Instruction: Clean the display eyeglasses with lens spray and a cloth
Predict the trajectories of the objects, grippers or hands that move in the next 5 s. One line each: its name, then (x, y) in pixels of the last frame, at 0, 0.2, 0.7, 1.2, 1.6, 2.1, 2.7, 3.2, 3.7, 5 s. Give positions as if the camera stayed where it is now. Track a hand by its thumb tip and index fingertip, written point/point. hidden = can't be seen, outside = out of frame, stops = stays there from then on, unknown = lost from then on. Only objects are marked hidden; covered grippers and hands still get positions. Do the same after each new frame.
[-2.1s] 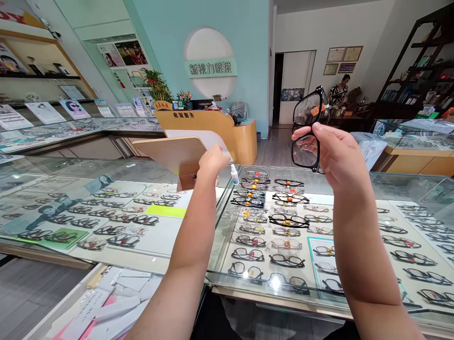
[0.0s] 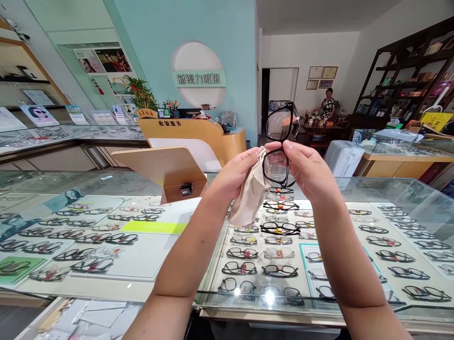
beige cleaning cloth: (250, 191) (250, 191) (254, 184) (263, 179) (267, 187) (265, 190) (273, 183) (269, 183) stops
left hand: (270, 150)/(274, 151) (265, 145)/(271, 149) (256, 136)/(264, 147) (261, 142)/(258, 155) (279, 162)/(268, 167) (285, 164)/(277, 172) (294, 175)/(286, 155) (281, 153)/(274, 146) (263, 144)/(272, 149) (284, 156)/(276, 149)
right hand: (281, 142)/(263, 148) (278, 145)/(261, 150) (276, 144)/(261, 148) (286, 141)/(271, 143) (285, 140)/(272, 145) (287, 143)/(269, 149) (291, 134)/(272, 142) (280, 141)/(258, 146) (278, 143)/(256, 147) unknown

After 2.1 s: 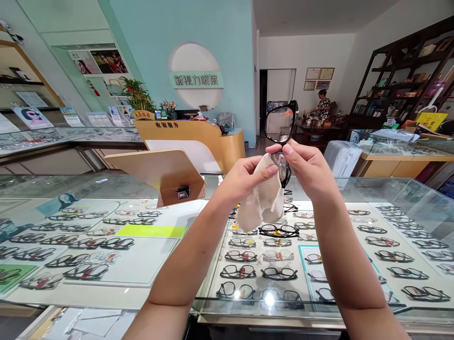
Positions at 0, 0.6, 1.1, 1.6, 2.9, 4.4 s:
beige cleaning cloth: (262, 194) (270, 187) (267, 186) (265, 188) (266, 186) (272, 187)
left hand: (282, 167)/(274, 175) (291, 178)/(283, 158) (277, 156)/(271, 149) (259, 147)/(269, 152) (281, 159)/(273, 152) (287, 171)/(282, 150)
right hand: (284, 146)/(266, 152) (287, 137)/(269, 144) (276, 144)/(255, 149) (274, 146)/(253, 150) unknown

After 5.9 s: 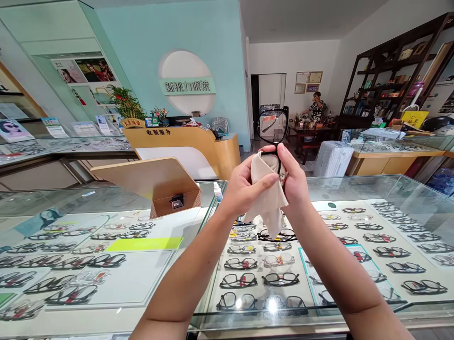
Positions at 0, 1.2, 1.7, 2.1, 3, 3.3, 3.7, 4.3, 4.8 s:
black-framed eyeglasses: (274, 146) (270, 169) (268, 175) (268, 170) (270, 176) (269, 178) (272, 185) (268, 173) (266, 176)
beige cleaning cloth: (267, 194) (243, 193) (245, 192) (252, 190) (252, 194) (251, 195) (255, 195) (253, 190) (250, 189)
left hand: (280, 175)/(274, 157) (240, 146)/(244, 171) (252, 150)/(251, 164) (259, 157)/(252, 157) (255, 165)/(252, 169) (254, 152)/(254, 168) (264, 161)/(253, 166) (269, 165)/(257, 150) (263, 157)/(249, 156)
right hand: (280, 142)/(270, 150) (269, 166)/(264, 178) (264, 172)/(261, 187) (264, 165)/(262, 179) (266, 170)/(267, 186) (266, 175)/(267, 192) (263, 181)/(266, 193) (262, 169)/(265, 182) (260, 172)/(259, 185)

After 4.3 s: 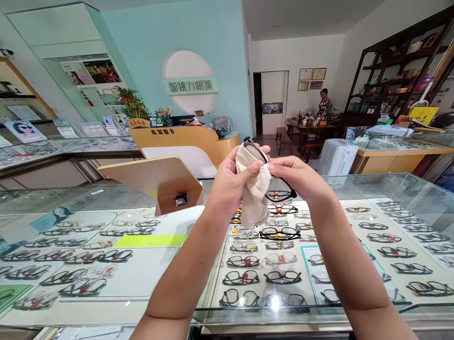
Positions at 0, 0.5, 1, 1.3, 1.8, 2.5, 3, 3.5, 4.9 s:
black-framed eyeglasses: (269, 172) (267, 175) (262, 178) (262, 178) (266, 173) (264, 175) (269, 167) (274, 162) (251, 139)
beige cleaning cloth: (254, 188) (251, 187) (251, 188) (249, 189) (251, 193) (247, 193) (248, 189) (227, 186) (209, 178)
left hand: (269, 163)/(258, 149) (264, 156)/(250, 154) (245, 143)/(245, 158) (252, 146)/(247, 156) (268, 171)/(255, 161) (262, 168)/(252, 163) (228, 137)/(235, 154) (213, 129)/(224, 142) (250, 161)/(203, 128)
right hand: (263, 167)/(266, 180) (261, 171)/(261, 184) (255, 173)/(256, 189) (258, 173)/(257, 188) (262, 169)/(264, 182) (262, 169)/(262, 182) (267, 158)/(264, 176) (278, 151)/(274, 171) (287, 154)/(296, 124)

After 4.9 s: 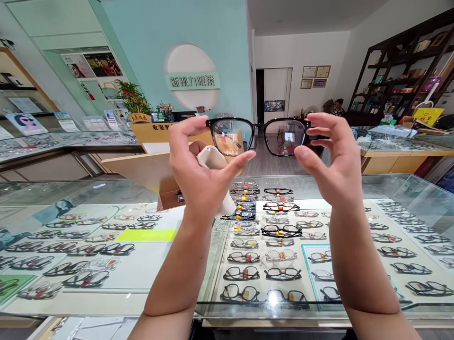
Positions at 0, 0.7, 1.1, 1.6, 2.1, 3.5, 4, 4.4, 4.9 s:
black-framed eyeglasses: (260, 134) (263, 128) (265, 129) (264, 131) (263, 133) (264, 133) (268, 130) (271, 130) (272, 131)
beige cleaning cloth: (216, 172) (217, 172) (219, 172) (218, 173) (217, 173) (218, 172) (221, 175) (225, 178) (226, 178)
left hand: (258, 157)/(212, 121) (252, 148)/(222, 121) (253, 147)/(229, 125) (253, 148)/(231, 129) (252, 147)/(229, 127) (253, 147)/(228, 127) (255, 149)/(230, 128) (256, 149)/(235, 132) (257, 150)/(238, 135)
right hand: (296, 149)/(305, 120) (289, 149)/(303, 116) (290, 148)/(298, 118) (290, 149)/(295, 122) (286, 152)/(291, 132) (285, 152)/(292, 130) (292, 148)/(305, 116) (293, 149)/(311, 112) (294, 146)/(313, 107)

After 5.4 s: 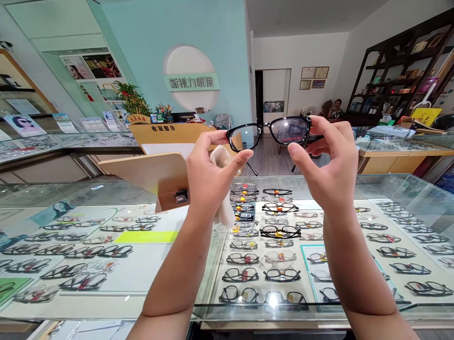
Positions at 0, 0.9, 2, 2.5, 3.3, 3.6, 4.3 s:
black-framed eyeglasses: (267, 132) (263, 137) (261, 131) (263, 131) (264, 131) (262, 133) (256, 132)
beige cleaning cloth: (222, 178) (219, 168) (217, 177) (219, 179) (220, 171) (219, 170) (228, 183)
left hand: (254, 151)/(230, 135) (258, 152)/(221, 135) (249, 148)/(224, 128) (248, 148)/(228, 129) (254, 152)/(223, 126) (254, 151)/(221, 129) (254, 149)/(226, 121)
right hand: (291, 147)/(303, 117) (285, 149)/(284, 133) (281, 151)/(300, 124) (281, 150)/(304, 124) (282, 150)/(297, 125) (280, 148)/(291, 130) (273, 155)/(298, 113)

